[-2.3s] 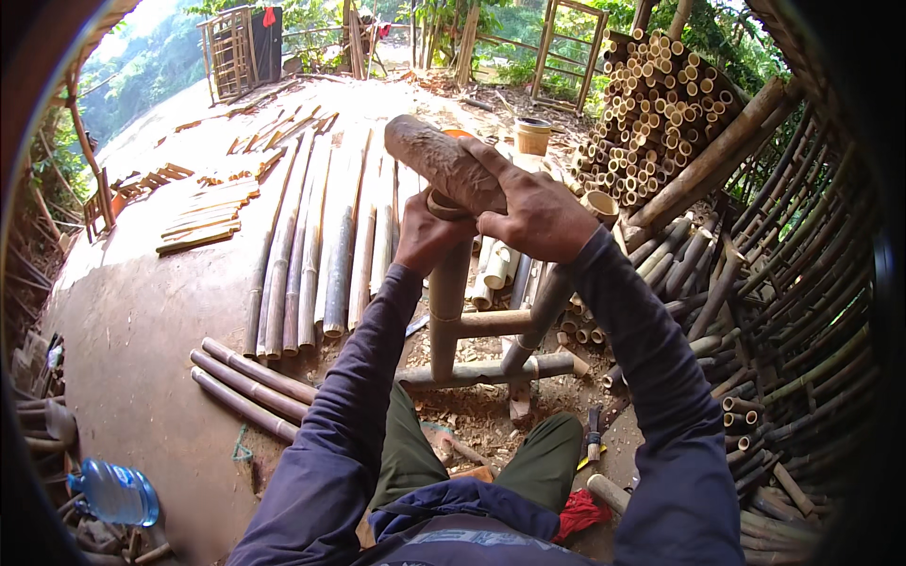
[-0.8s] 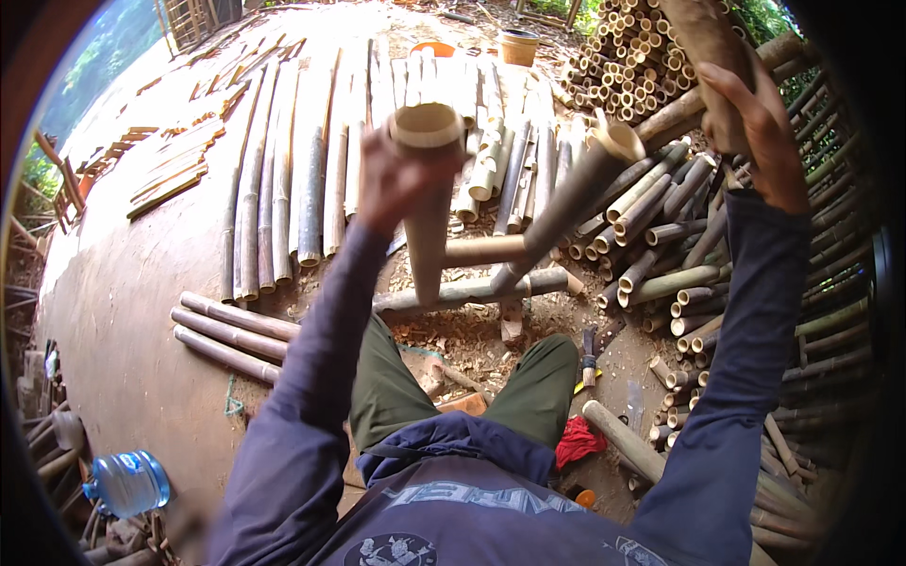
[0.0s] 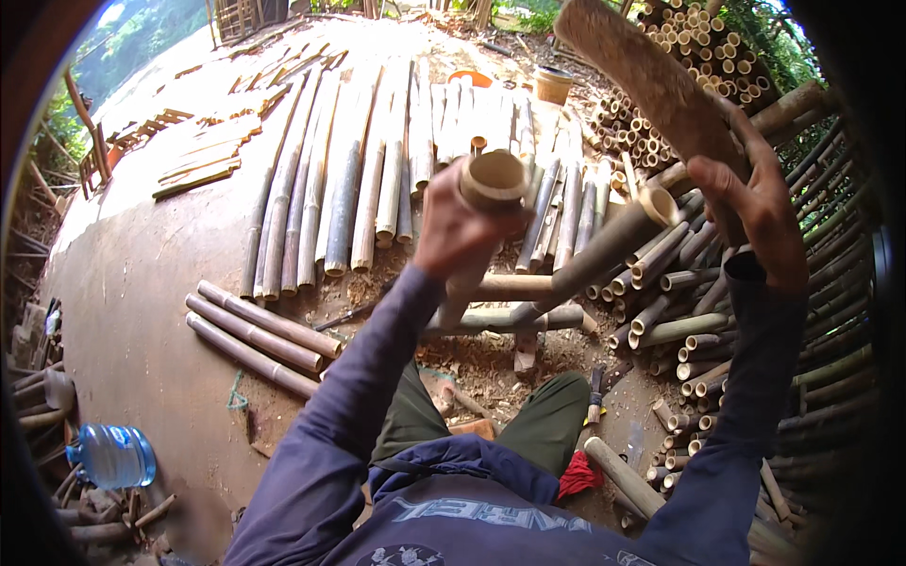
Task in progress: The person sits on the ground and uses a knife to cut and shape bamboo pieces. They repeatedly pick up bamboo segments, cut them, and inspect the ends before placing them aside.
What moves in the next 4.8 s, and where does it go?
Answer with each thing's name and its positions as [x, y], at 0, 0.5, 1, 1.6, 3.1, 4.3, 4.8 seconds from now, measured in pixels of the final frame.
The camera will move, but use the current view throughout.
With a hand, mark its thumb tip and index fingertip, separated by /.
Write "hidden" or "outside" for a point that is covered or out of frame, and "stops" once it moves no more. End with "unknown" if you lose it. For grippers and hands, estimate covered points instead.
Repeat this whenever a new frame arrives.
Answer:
thick wooden mallet block: [662, 106] [467, 76] [474, 88] [478, 105] [547, 261] [485, 302] [646, 260]
bamboo frame with crossbar: [510, 287] [497, 267] [499, 263] [506, 272] [598, 311] [549, 322] [512, 346]
left hand: [523, 223]/[502, 193] [493, 152]/[485, 140] [491, 150]/[480, 138] [488, 168]/[477, 154] [523, 329]/[505, 281] [500, 350]/[484, 300] [525, 426]/[510, 385]
right hand: [694, 152]/[692, 94] [490, 110]/[513, 89] [485, 115]/[506, 97] [495, 146]/[517, 126] [583, 384]/[625, 300] [542, 384]/[557, 290] [665, 402]/[712, 309]

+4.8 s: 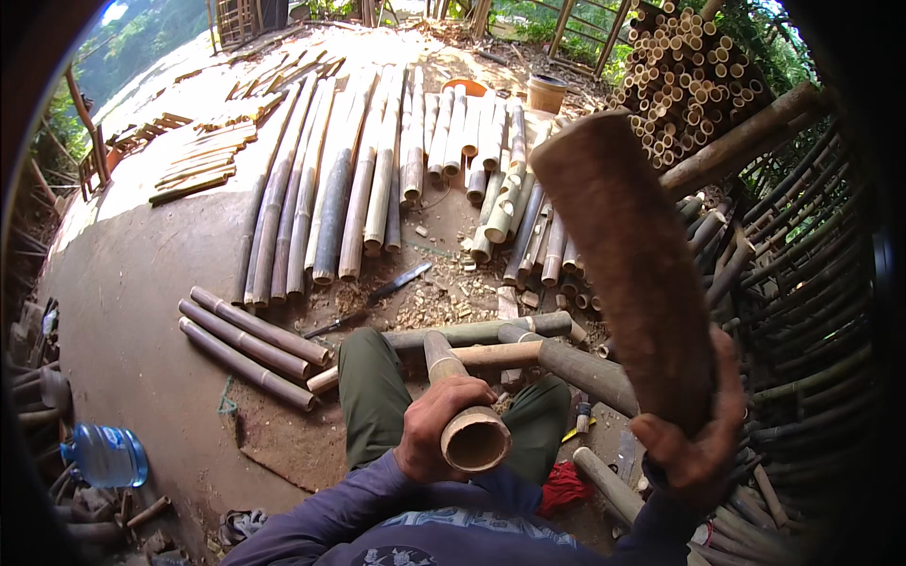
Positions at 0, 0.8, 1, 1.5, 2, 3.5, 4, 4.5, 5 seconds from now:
thick wooden mallet block: [630, 269] [715, 412] [771, 500] [701, 400] [642, 272] [557, 394] [546, 385] stops
bamboo frame with crossbar: [495, 355] [498, 342] [504, 344] [514, 314] [502, 305] [548, 276] [518, 242] [528, 221] [516, 245]
green bamboo tube with holes: [507, 198] [507, 198] [507, 198] [507, 198] [507, 198] [507, 198] [507, 198] [529, 200] [561, 132]
left hand: [506, 436]/[491, 393] [509, 448]/[490, 403] [513, 456]/[494, 413] [495, 284]/[479, 253] [480, 247]/[471, 217] [464, 172]/[450, 148] [465, 143]/[449, 126] [474, 137]/[448, 123] [462, 176]/[445, 150]
right hand: [644, 418]/[701, 322] [677, 487]/[712, 458] [693, 519]/[725, 484] [691, 414]/[669, 388] [612, 295]/[609, 286] [529, 404]/[547, 414] [528, 238]/[528, 244] [508, 227]/[514, 235] [552, 193]/[546, 190]

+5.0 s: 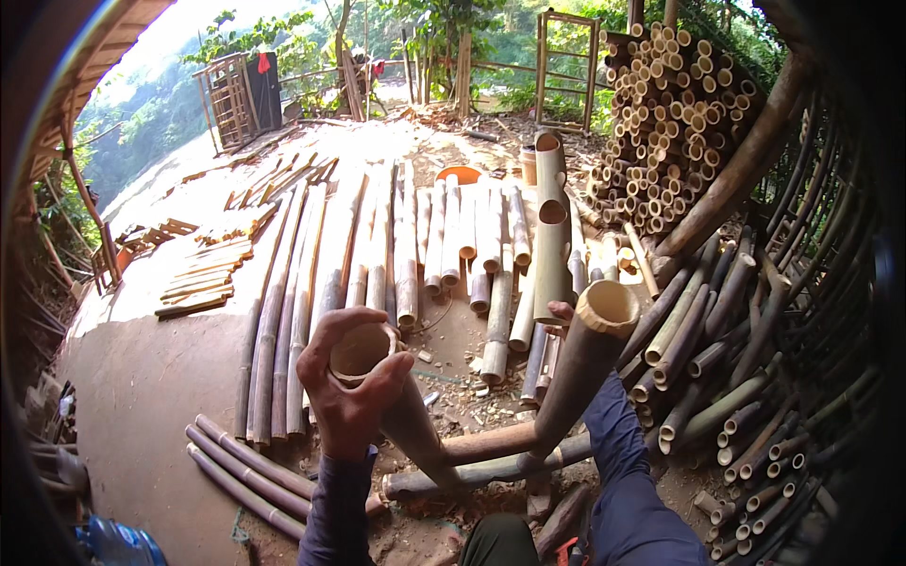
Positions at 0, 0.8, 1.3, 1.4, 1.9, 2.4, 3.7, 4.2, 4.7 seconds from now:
bamboo frame with crossbar: [490, 444] [494, 492] [495, 503] [502, 503] [502, 498] [495, 565] outside [491, 498] [496, 443]
green bamboo tube with holes: [552, 229] [690, 148] [598, 254] [609, 319] [604, 365] outside hidden [566, 367] [539, 259]
left hand: [405, 360]/[381, 323] [422, 380]/[398, 350] [433, 429]/[363, 356] [436, 434]/[365, 361] [439, 434]/[421, 398] [416, 528]/[342, 414] outside/[324, 498] [348, 363]/[344, 308] [305, 141]/[319, 152]
right hand: [556, 300]/[551, 295] [639, 293]/[658, 246] [734, 334]/[758, 263] [739, 338]/[759, 266] [748, 339]/[751, 271] [761, 370]/[772, 309] [657, 384]/[655, 375] [583, 235]/[591, 226] [550, 191]/[568, 190]

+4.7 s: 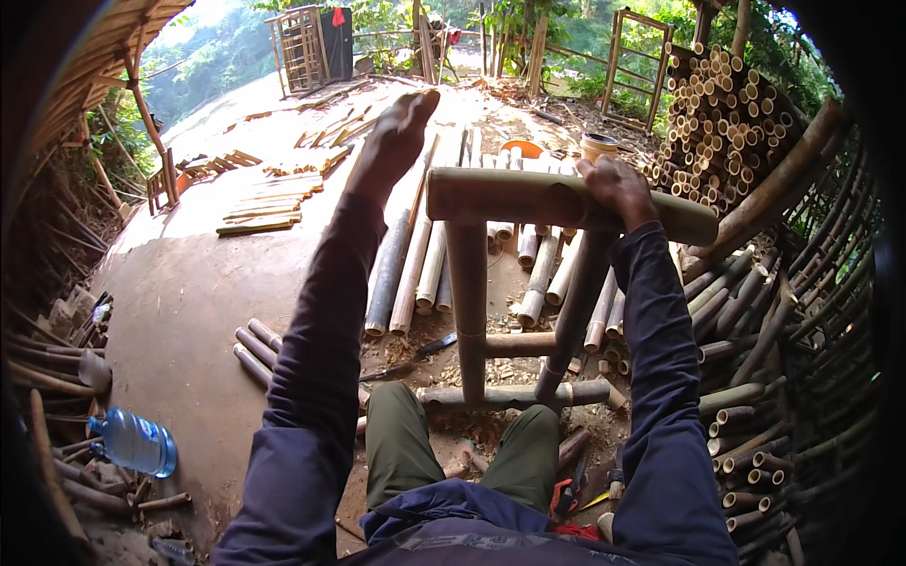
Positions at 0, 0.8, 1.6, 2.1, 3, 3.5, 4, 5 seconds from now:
thick wooden mallet block: [571, 449] [571, 449] hidden hidden [554, 464] [590, 472] outside [611, 425]
bamboo frame with crossbar: [520, 344] [525, 351] [514, 358] [501, 370] [495, 336] [479, 326] [516, 300] [470, 292]
green bamboo tube with holes: [569, 202] [587, 234] [589, 389] [580, 445] [547, 311] [516, 307] [591, 337] [567, 295]
left hand: [443, 102]/[438, 110] [477, 177]/[467, 178] [426, 433]/[424, 385] [436, 529]/[426, 459] [424, 323]/[408, 281] [445, 355]/[414, 274] [449, 405]/[437, 317] [452, 392]/[445, 324]
right hand: [583, 164]/[597, 168] [591, 197]/[599, 202] [703, 315]/[698, 329] [702, 359]/[693, 358] [530, 468]/[544, 480] [587, 458]/[579, 462] [605, 555]/[584, 562] [482, 372]/[574, 359]

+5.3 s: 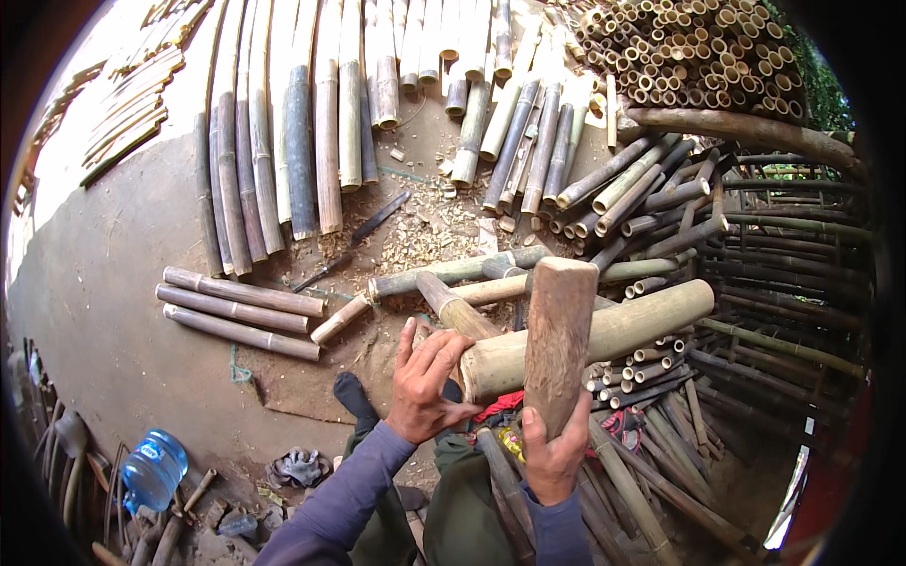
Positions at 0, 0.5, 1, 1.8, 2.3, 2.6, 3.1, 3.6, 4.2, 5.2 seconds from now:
thick wooden mallet block: [558, 347] [558, 350] [667, 336] [662, 198] [652, 189] [648, 183] [622, 184] [499, 174] [645, 204] [550, 265]
bamboo frame with crossbar: [490, 290] [498, 297] [556, 299] [572, 264] [560, 264] [563, 268] [558, 251] [550, 229] [553, 241] [497, 281]
green bamboo tube with holes: [592, 335] [595, 342] [595, 318] [584, 230] [581, 227] [582, 227] [577, 222] [574, 219] [581, 229] [537, 190]
left hand: [490, 408]/[466, 343] [480, 401]/[460, 341] [576, 338]/[581, 298] [575, 257]/[556, 215] [577, 253]/[555, 213] [581, 250]/[558, 211] [560, 256]/[550, 187] [463, 264]/[438, 201] [468, 281]/[439, 218] [443, 226]/[416, 159]
right hand: [528, 419]/[576, 382] [525, 414]/[573, 376] [648, 391]/[661, 365] [655, 252]/[681, 222] [645, 238]/[678, 210] [634, 238]/[664, 210] [622, 236]/[650, 200] [535, 271]/[559, 192] [652, 255]/[679, 212] [541, 281]/[560, 282]

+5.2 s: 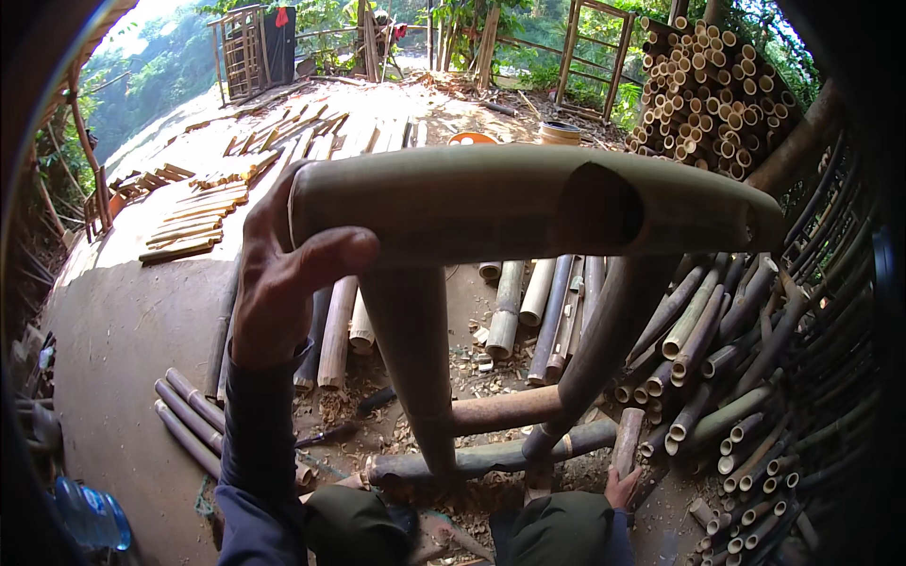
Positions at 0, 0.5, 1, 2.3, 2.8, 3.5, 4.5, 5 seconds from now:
thick wooden mallet block: [626, 446] [599, 468] [602, 465] hidden hidden hidden hidden [609, 523]
bamboo frame with crossbar: [505, 410] [527, 401] [550, 340] [507, 350] [488, 354] [491, 356] [524, 356] [498, 466]
green bamboo tube with holes: [545, 207] [643, 155] [780, 348] [629, 383] [616, 400] [616, 386] [664, 389] [725, 467]
left hand: [367, 252]/[356, 183] [495, 375]/[469, 347] [611, 270]/[593, 225] [554, 532]/[563, 487] [528, 534]/[547, 494] [546, 517]/[553, 480] [324, 418]/[253, 368] [194, 431]/[157, 369]
right hand: [615, 468]/[641, 465] [591, 493]/[609, 492] [591, 503]/[599, 493] [488, 354]/[499, 350] [468, 349]/[495, 342] [475, 350]/[482, 355] [503, 374]/[511, 352] [703, 520]/[720, 485]

